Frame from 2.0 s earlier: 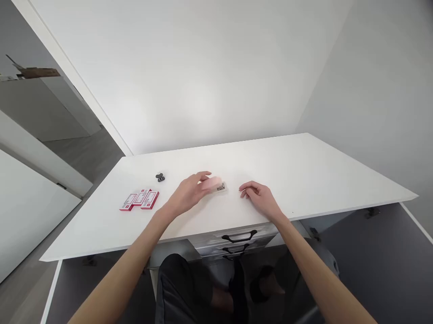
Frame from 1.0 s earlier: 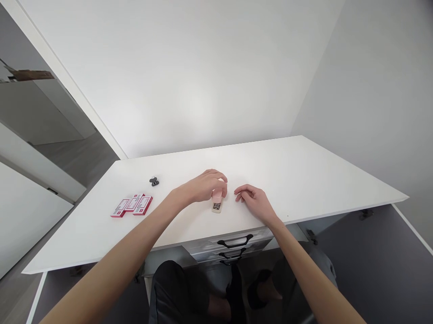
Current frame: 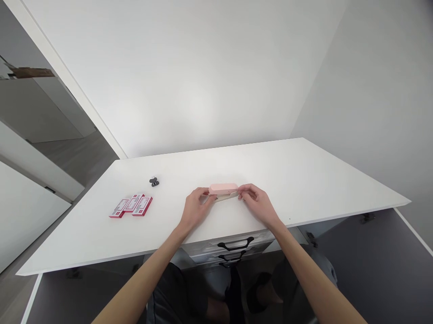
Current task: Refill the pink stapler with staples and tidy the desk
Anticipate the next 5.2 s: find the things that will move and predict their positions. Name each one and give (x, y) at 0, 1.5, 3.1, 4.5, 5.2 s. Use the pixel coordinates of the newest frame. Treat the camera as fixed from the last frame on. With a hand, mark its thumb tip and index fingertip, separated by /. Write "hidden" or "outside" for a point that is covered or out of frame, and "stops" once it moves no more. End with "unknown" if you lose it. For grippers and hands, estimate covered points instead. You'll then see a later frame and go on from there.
pink stapler: (223, 191) (219, 191) (222, 195) (219, 201) (219, 201)
red and white staple box: (141, 205) (141, 205) (141, 205) (192, 218) (191, 222)
left hand: (214, 195)/(215, 193) (220, 200)/(220, 198) (219, 203)/(217, 196) (190, 224)/(186, 205) (194, 227)/(189, 207)
right hand: (244, 193)/(239, 192) (225, 189)/(222, 186) unknown

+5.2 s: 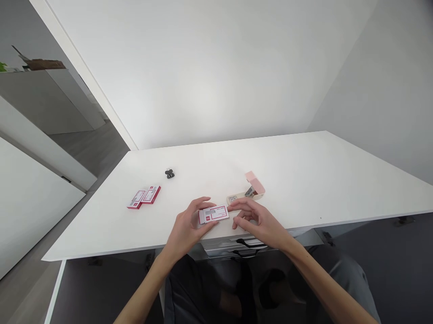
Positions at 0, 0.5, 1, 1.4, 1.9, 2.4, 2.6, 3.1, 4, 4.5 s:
red and white staple box: (213, 214) (218, 211) (219, 204) (216, 199) (222, 206) (219, 212) (219, 215) (176, 197) (165, 194) (165, 194)
left hand: (216, 220)/(210, 198) (216, 216)/(212, 201) (206, 211)/(211, 200) (204, 208)/(206, 196) (204, 207)/(208, 208) (210, 218)/(206, 219) (212, 222)/(208, 220) (171, 202)/(168, 206) (184, 214)/(184, 198) (209, 215)/(207, 212)
right hand: (235, 216)/(231, 208) (229, 211)/(232, 203) (234, 206)/(232, 201) (229, 201)/(227, 200) (233, 208)/(235, 198) (229, 211)/(228, 203) (229, 212)/(227, 204) (289, 194)/(285, 189) (291, 192)/(285, 189) (292, 192)/(285, 189)

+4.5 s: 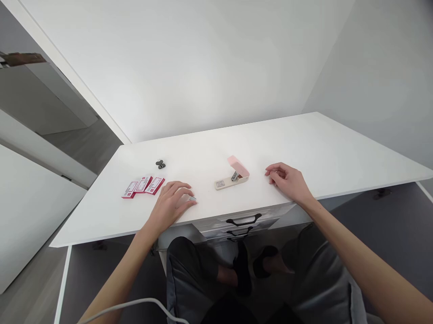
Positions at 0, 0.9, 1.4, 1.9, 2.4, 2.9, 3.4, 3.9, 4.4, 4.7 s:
small silver staple strip: (192, 199) (195, 187) (196, 179) (195, 176) (210, 178) (231, 173) (235, 171) stops
left hand: (194, 201)/(193, 198) (199, 187)/(197, 186) (199, 179)/(200, 177) (196, 178)/(196, 173) (213, 179)/(212, 176) (229, 175)/(230, 173) (233, 173)/(233, 171) (236, 174)/(235, 173) stops

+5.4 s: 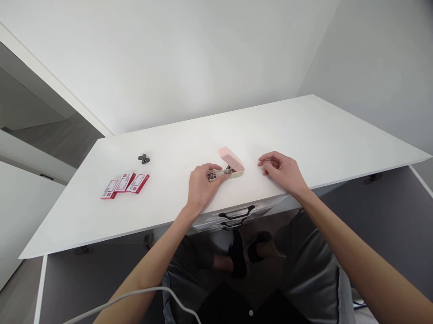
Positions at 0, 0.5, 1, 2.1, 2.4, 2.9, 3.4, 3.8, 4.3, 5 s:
pink stapler: (229, 167) (229, 168) (230, 168) (222, 171) (221, 172) (229, 161) stops
red and white staple box: (138, 183) (138, 183) (138, 183) (138, 183) (140, 182) (158, 180) (216, 174) (218, 174) (218, 178) (218, 178)
red and white staple box: (110, 189) (110, 189) (110, 189) (110, 189) (110, 189) (110, 189) (110, 189) (110, 189) (136, 188) (175, 187)
red and white staple box: (124, 182) (124, 182) (124, 182) (124, 182) (124, 182) (124, 182) (124, 182) (124, 182) (125, 184) (186, 179)
left hand: (227, 175)/(223, 170) (227, 176)/(226, 174) (229, 173)/(228, 146) (199, 187)/(199, 163) (151, 189)/(141, 175) (169, 196)/(167, 180) (217, 192)/(218, 169) (212, 191)/(213, 168) (127, 190)/(118, 179) (178, 200)/(171, 175)
right hand: (265, 165)/(260, 163) (265, 165)/(260, 163) (265, 164)/(260, 163) (260, 166)/(256, 165) (238, 178)/(237, 167) (230, 170)/(234, 165) (226, 170)/(231, 160) (232, 161)/(232, 163) (237, 159)/(235, 163) (237, 161)/(234, 162)

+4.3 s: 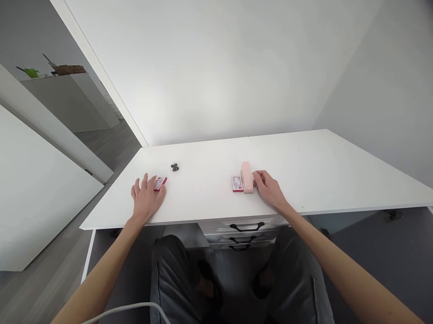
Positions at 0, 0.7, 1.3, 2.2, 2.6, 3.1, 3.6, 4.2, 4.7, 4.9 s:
red and white staple box: (168, 187) (199, 190) (207, 182) (238, 177) stops
red and white staple box: (160, 183) (208, 185) (210, 188) (238, 184) stops
black binder clips: (175, 167) (175, 167) (175, 167) (175, 167) (175, 167) (178, 165) (230, 170) (236, 167) stops
left hand: (165, 186)/(159, 177) (202, 200)/(199, 180) (214, 190)/(206, 173) (243, 188)/(239, 164) (213, 171)/(210, 162) (187, 170)/(181, 162) (229, 165)/(235, 166) (226, 163)/(231, 163) (210, 165)/(211, 163) (201, 166)/(200, 160)
right hand: (255, 174)/(252, 177) (254, 175)/(251, 177) (254, 175)/(251, 177) (250, 174)/(250, 176) (251, 174)/(250, 176) (250, 174)/(250, 177) (250, 174)/(249, 177) (251, 173)/(249, 177) (253, 172)/(251, 174) (258, 171)/(255, 168)

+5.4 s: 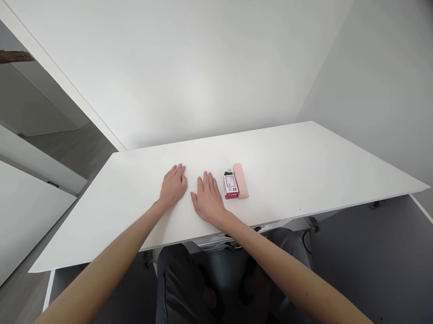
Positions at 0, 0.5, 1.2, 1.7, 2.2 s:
pink stapler: (240, 181) (242, 181) (271, 171) (299, 164) (301, 162)
red and white staple box: (231, 197) (233, 197) (263, 187) (292, 178) (294, 178)
red and white staple box: (231, 184) (232, 184) (261, 175) (291, 167) (293, 166)
red and white staple box: (231, 193) (233, 194) (263, 184) (293, 175) (295, 175)
black binder clips: (228, 173) (228, 173) (252, 166) (277, 159) (278, 159)
right hand: (193, 193)/(199, 178) (198, 180)/(209, 168) (226, 172)/(233, 161) (252, 166)/(256, 156) (257, 170)/(254, 160)

